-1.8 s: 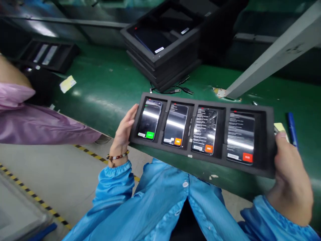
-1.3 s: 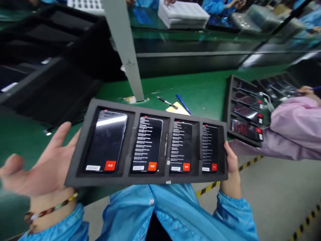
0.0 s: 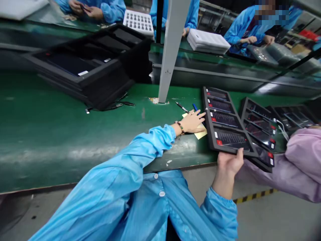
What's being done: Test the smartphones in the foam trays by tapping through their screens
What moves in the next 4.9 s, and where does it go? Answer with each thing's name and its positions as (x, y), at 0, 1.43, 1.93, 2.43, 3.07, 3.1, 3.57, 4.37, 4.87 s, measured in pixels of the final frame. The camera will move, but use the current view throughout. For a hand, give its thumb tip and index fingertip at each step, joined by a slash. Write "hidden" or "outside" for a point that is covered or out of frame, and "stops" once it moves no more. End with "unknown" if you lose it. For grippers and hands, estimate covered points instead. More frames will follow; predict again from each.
black foam tray with four phones: (225, 117) (186, 162) (148, 151) (152, 143) (152, 143) (152, 143) (158, 138) (157, 134) (157, 134)
blue marker pen: (196, 108) (180, 112) (180, 112) (185, 91) (180, 135) (182, 134) (164, 145) (128, 167) (131, 167)
blue marker cap: (195, 106) (179, 106) (179, 106) (181, 86) (128, 133) (115, 129) (95, 142) (90, 145) (89, 145)
black pen: (183, 108) (171, 106) stops
yellow paper note: (199, 129) (172, 111) stops
left hand: (202, 130)/(204, 123) (127, 124)/(135, 134) (88, 143)/(93, 150) (100, 134)/(97, 128) (130, 137)/(128, 140) (117, 134)/(117, 137) (92, 141)/(105, 145) (94, 146)/(109, 148) (93, 146)/(108, 148)
right hand: (243, 147)/(239, 140) (238, 174)/(238, 167) unknown

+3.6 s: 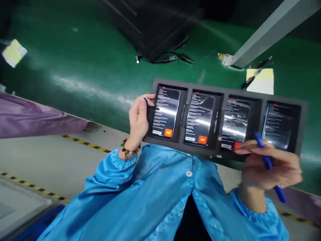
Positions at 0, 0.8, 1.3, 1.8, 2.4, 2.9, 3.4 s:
black foam tray with four phones: (219, 123) (218, 116) stops
blue marker pen: (243, 145) (180, 149) (182, 149) (203, 154) (226, 160) (226, 159) (243, 159)
left hand: (143, 99)/(153, 107) (145, 106)/(157, 112) (144, 107)/(157, 113) (144, 107)/(156, 112) (142, 104)/(155, 110) stops

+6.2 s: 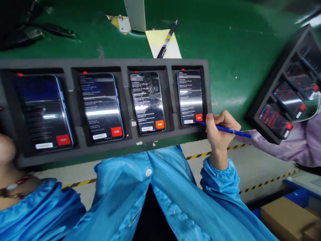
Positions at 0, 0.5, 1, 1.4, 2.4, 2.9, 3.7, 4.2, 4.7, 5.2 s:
black foam tray with four phones: (125, 107) (125, 107) (125, 107) (125, 107) (125, 107) (127, 113) (274, 80) (271, 67) (269, 49) hidden
blue marker pen: (224, 129) (226, 129) (210, 136) (172, 142) (197, 39) (192, 51) stops
blue marker cap: hidden hidden (77, 129) (131, 137) (181, 38) (180, 46) stops
right hand: (209, 114)/(217, 130) (210, 114)/(218, 130) (195, 121)/(203, 129) (143, 138)/(166, 146) (200, 32)/(203, 38) (223, 102)/(212, 96) (269, 154)/(268, 135) unknown

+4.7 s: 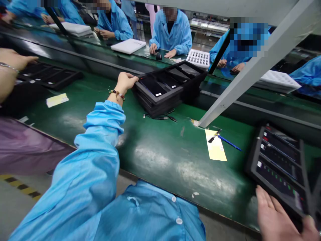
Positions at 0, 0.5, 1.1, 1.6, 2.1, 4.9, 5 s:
black foam tray with four phones: (280, 164) (268, 158) stops
black foam tray with four phones: (170, 78) (166, 103) (165, 117) (145, 145) (157, 159) (173, 159) (173, 159)
smartphone with white label: (152, 87) (161, 119) (163, 151) (108, 187) (122, 151) (146, 144) (146, 144)
smartphone with white label: (167, 80) (167, 100) (166, 122) (140, 154) (148, 154) (164, 153) (164, 153)
smartphone with white label: (179, 74) (170, 87) (169, 103) (161, 135) (171, 157) (185, 158) (185, 158)
smartphone with white label: (190, 69) (173, 77) (171, 87) (177, 121) (194, 159) (208, 164) (208, 164)
left hand: (138, 82)/(136, 82) (141, 119)/(140, 111) (139, 152)/(141, 137) unknown
right hand: (295, 207)/(275, 192) (187, 153)/(182, 144) (183, 180)/(178, 163) (183, 144)/(178, 141) (188, 207)/(175, 212) unknown

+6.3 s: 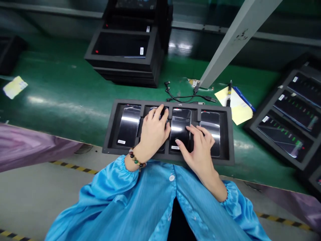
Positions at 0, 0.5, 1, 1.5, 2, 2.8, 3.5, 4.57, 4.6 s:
smartphone with white label: (129, 125) (129, 125) (129, 125) (128, 127) (125, 134) stops
smartphone with white label: (156, 127) (156, 127) (156, 127) (156, 127) (156, 127) (153, 137) stops
smartphone with white label: (181, 129) (181, 129) (181, 129) (181, 129) (180, 131) (182, 139) stops
smartphone with white label: (211, 133) (211, 133) (211, 133) (213, 133) (214, 142) stops
left hand: (169, 123)/(172, 110) (172, 106)/(171, 101) (148, 112)/(143, 103) (135, 127)/(132, 112) (164, 131)/(167, 115) (156, 137)/(156, 125) (144, 134)/(149, 122) (117, 138)/(119, 137) (117, 138)/(119, 137)
right hand: (179, 141)/(186, 129) (200, 134)/(207, 123) (204, 139)/(217, 127) (205, 135)/(218, 117) (176, 133)/(181, 119) (186, 143)/(189, 130) (218, 132)/(210, 122) (231, 152)/(219, 147) (231, 153)/(219, 148)

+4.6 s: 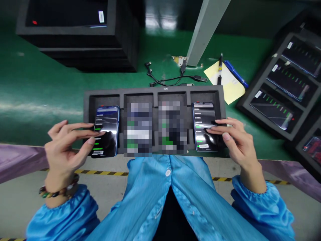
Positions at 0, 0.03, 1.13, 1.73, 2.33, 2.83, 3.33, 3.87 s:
left hand: (95, 138)/(97, 136) (95, 138)/(98, 136) (119, 140)/(123, 130) (127, 152)/(132, 145) (101, 145)/(106, 134) (98, 139)/(104, 129) (83, 140)/(88, 130) (81, 137)/(88, 128)
right hand: (223, 135)/(211, 131) (223, 135)/(211, 132) (193, 133)/(182, 123) (187, 146)/(176, 142) (183, 128)/(175, 115) (177, 131)/(167, 119) (147, 144)/(133, 136) (155, 127)/(143, 116)

